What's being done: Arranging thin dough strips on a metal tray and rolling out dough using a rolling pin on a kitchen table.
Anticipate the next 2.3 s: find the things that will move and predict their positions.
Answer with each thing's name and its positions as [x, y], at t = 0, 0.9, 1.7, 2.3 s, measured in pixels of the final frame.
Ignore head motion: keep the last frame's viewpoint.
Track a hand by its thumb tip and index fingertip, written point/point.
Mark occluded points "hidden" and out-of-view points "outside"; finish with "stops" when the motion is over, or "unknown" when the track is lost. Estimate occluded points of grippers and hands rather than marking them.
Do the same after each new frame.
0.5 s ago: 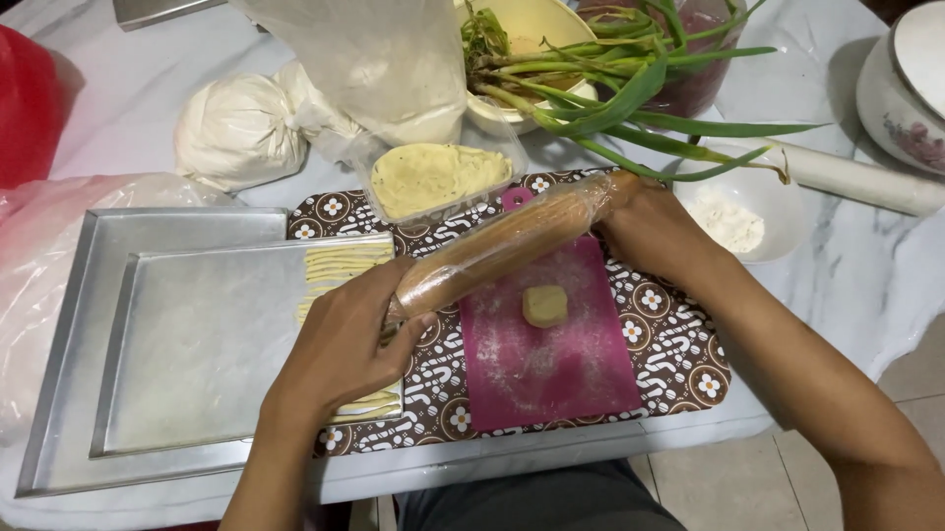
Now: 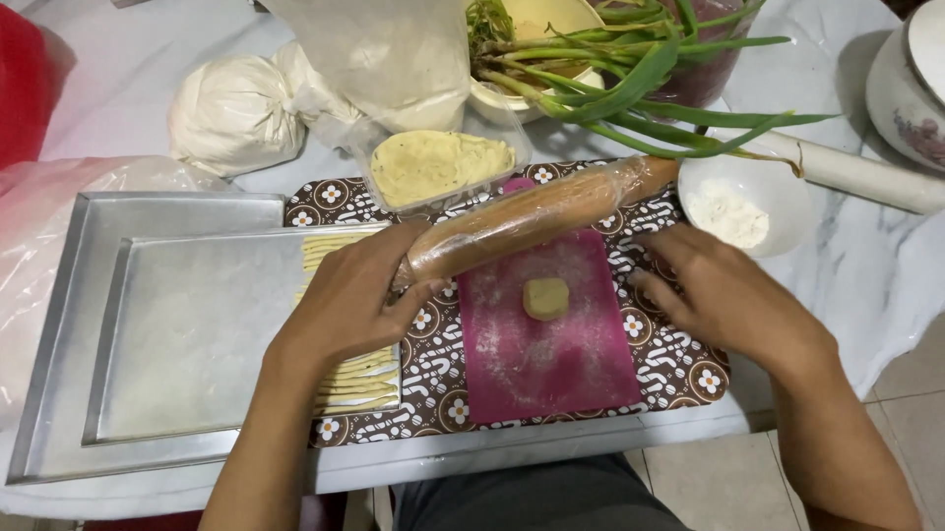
small lump of yellow dough: [545, 298] [535, 268] stops
left hand: [437, 281]/[436, 241] [420, 285]/[426, 224] [453, 280]/[460, 224] [457, 256]/[456, 226]
right hand: [636, 277]/[637, 248] [542, 304]/[537, 244] [594, 253]/[584, 204] [588, 255]/[587, 207]

